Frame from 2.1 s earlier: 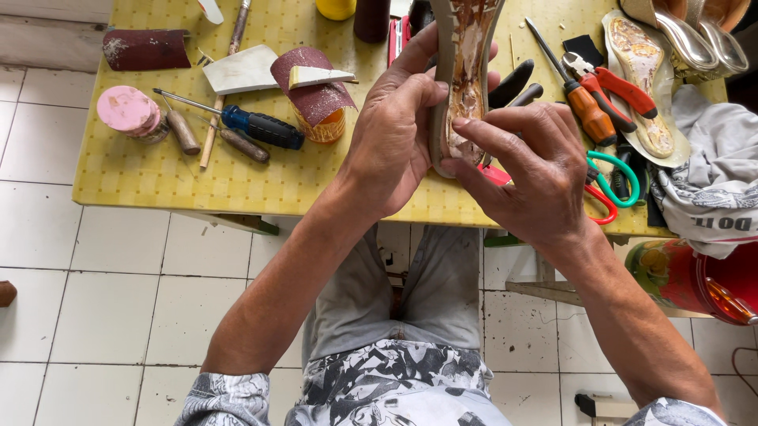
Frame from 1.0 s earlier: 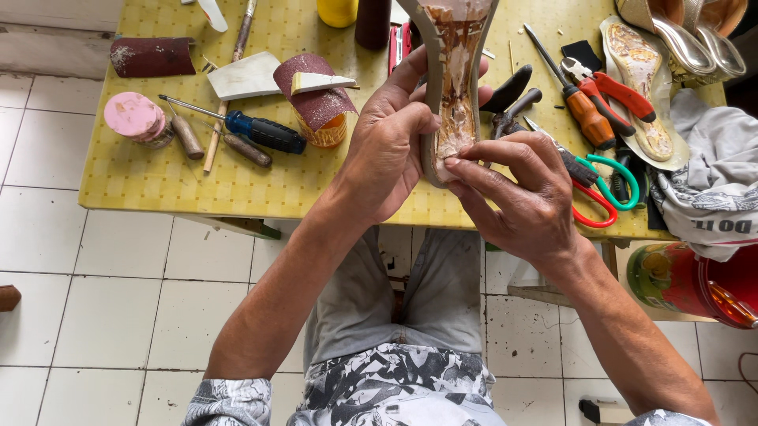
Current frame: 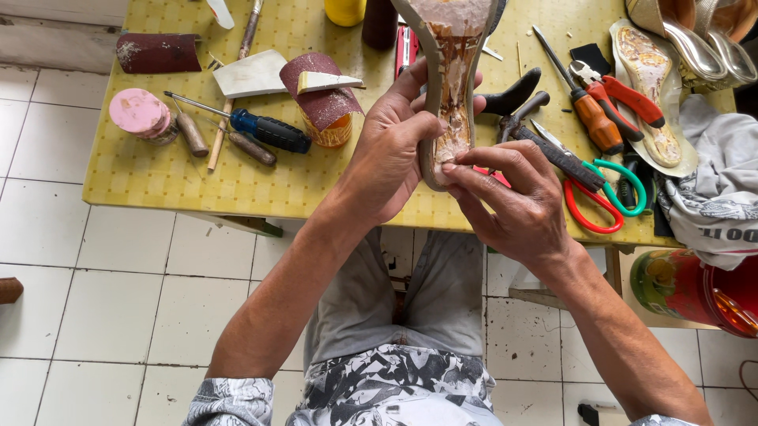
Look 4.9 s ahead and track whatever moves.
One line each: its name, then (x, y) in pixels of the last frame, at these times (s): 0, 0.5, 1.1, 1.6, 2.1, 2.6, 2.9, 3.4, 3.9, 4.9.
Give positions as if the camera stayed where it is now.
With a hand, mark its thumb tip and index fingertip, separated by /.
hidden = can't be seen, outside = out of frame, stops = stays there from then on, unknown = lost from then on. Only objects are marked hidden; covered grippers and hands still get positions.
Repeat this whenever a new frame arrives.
worn beige shoe sole: (451, 71) (453, 70) (449, 77) (440, 82) (439, 93) (435, 97) (435, 100) (437, 105) (367, 98) (375, 101)
small scrap of sole lining: hidden hidden hidden hidden hidden hidden hidden hidden (425, 294) (445, 246)
left hand: (442, 128)/(457, 56) (443, 131)/(461, 70) (439, 135)/(458, 70) (428, 126)/(443, 65) (427, 121)/(434, 65) (428, 117)/(434, 68) (433, 109)/(436, 71) (435, 111)/(437, 82) (330, 65)/(318, 103) (410, 138)/(382, 104)
right hand: (453, 173)/(445, 169) (449, 178)/(439, 172) (453, 179)/(441, 175) (458, 173)/(454, 161) (425, 170)/(453, 119) (428, 168)/(450, 130) (430, 158)/(450, 130) (440, 149)/(459, 151) (432, 289)/(471, 299) (462, 267)/(455, 243)

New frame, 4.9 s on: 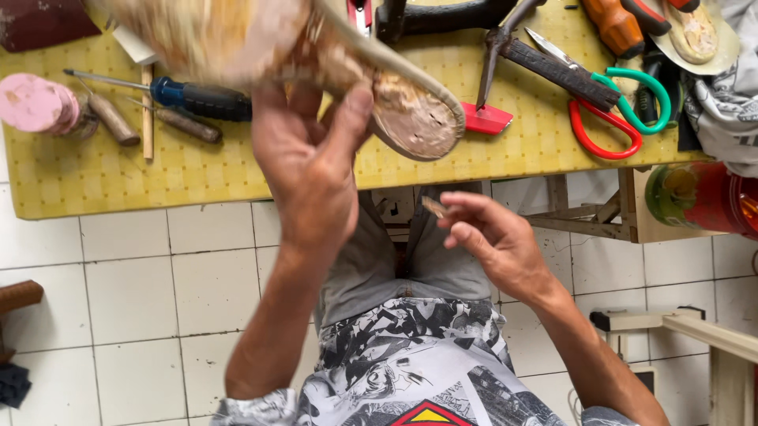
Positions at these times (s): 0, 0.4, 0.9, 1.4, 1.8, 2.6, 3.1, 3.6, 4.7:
worn beige shoe sole: (302, 50) (311, 168) (409, 280) (420, 262) (422, 257) (423, 255) (422, 254) (423, 259) (419, 249)
left hand: (360, 93)/(312, 52) (369, 172)/(341, 157) (401, 249)/(416, 227) (408, 234)/(420, 215) (410, 231)/(424, 219) (412, 232)/(423, 222) stops
right hand: (455, 229)/(444, 201) (433, 191)/(421, 168) (443, 224)/(431, 226) (456, 205)/(455, 195) (433, 210)/(439, 202) (431, 206)/(431, 202) (432, 200)/(432, 197) (444, 198)/(442, 196) (425, 197)/(433, 184)

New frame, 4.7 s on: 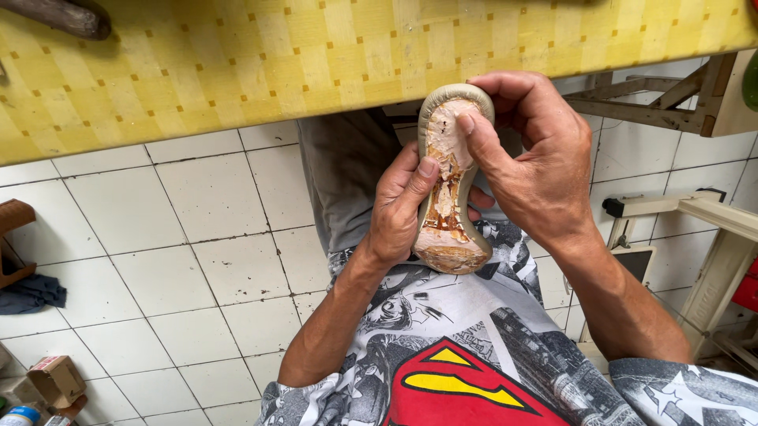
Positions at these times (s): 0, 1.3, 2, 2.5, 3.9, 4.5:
worn beige shoe sole: (448, 189) (448, 205) (450, 204) (445, 199) (438, 199) (438, 193)
left hand: (434, 163)/(451, 150) (432, 167)/(453, 150) (439, 163)/(451, 127) (432, 153)/(446, 117) (427, 148)/(442, 126) (426, 152)/(437, 133)
right hand: (463, 113)/(477, 88) (492, 113)/(479, 75) (556, 134)/(552, 100) (705, 94)/(722, 46) outside outside

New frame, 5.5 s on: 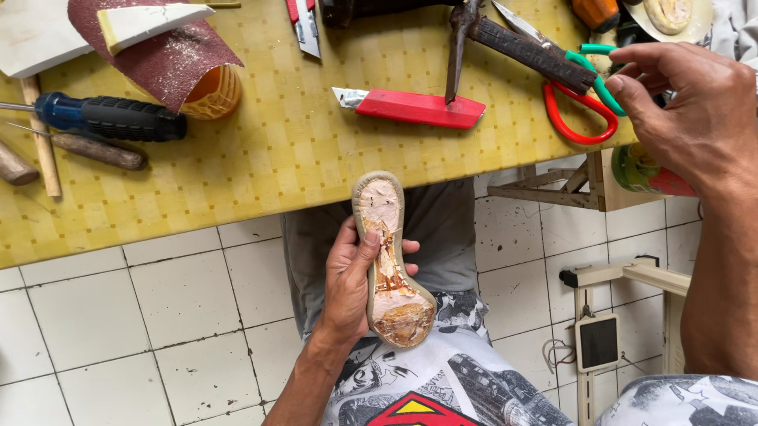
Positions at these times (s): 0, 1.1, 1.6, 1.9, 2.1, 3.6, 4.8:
right hand: (614, 77)/(613, 54) outside/(329, 24) unknown

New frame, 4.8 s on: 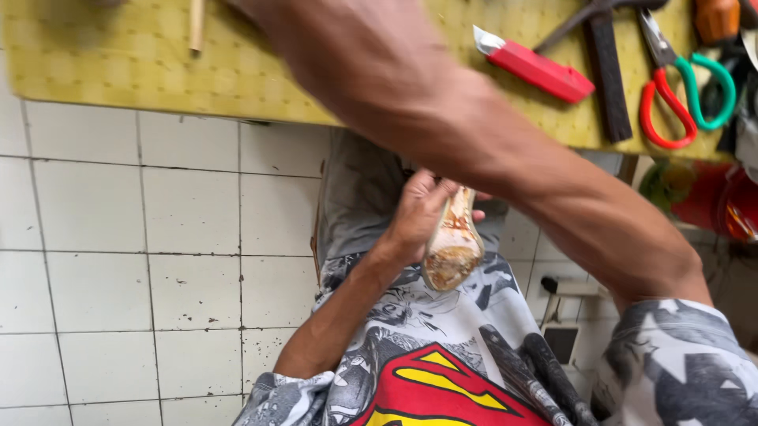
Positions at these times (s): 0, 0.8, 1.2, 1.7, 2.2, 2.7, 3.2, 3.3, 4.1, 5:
worn beige shoe sole: (456, 222) (470, 202) (470, 198) (470, 195) (469, 195) (477, 204) (477, 203) (476, 204) (475, 198) (471, 195)
wooden-handled awl: hidden (530, 178) (528, 179) (525, 167) (517, 167) (518, 167) (519, 168) (518, 168) (507, 168) (504, 166)
left hand: (461, 178)/(465, 167) (470, 172)/(474, 162) (469, 172)/(473, 164) (468, 172)/(473, 166) (469, 172)/(475, 162) (476, 170)/(477, 159) (477, 170)/(477, 158) (476, 171)/(477, 158) (473, 173)/(477, 163) (471, 175)/(477, 165)
right hand: (274, 7)/(298, 1) (528, 186)/(535, 163) (525, 182)/(535, 161) (526, 171)/(530, 154) (528, 165)/(507, 149) (521, 169)/(509, 149) (520, 169)/(509, 147) (521, 169)/(509, 149) (512, 175)/(500, 151) (513, 174)/(511, 162)

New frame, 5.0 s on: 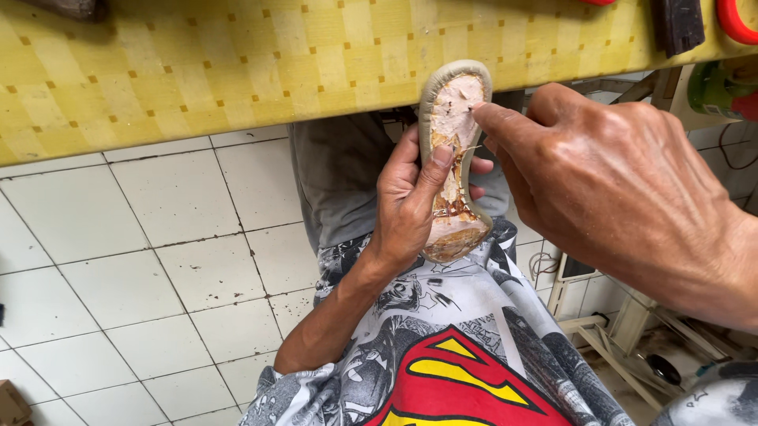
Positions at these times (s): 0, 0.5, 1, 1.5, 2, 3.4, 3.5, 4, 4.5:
worn beige shoe sole: (452, 175) (455, 188) (456, 187) (443, 181) (440, 181) (451, 197) (450, 196) (449, 183) (446, 172)
wooden-handled awl: (493, 130) (519, 136) (504, 138) (502, 137) (511, 126) (536, 118) (537, 118) (531, 112) (531, 148)
left hand: (447, 151)/(457, 127) (444, 153)/(448, 124) (448, 151)/(453, 122) (443, 148)/(452, 123) (439, 149)/(448, 121) (448, 150)/(446, 118) (450, 151)/(444, 119) (449, 149)/(447, 121) (453, 165)/(452, 131)
right hand: (507, 144)/(502, 126) (523, 161)/(502, 124) (490, 144)/(474, 112) (480, 135)/(463, 110) (474, 132)/(456, 104) (493, 125)/(471, 104) (492, 126)/(473, 103) (484, 126)/(472, 109) (490, 150)/(478, 116)

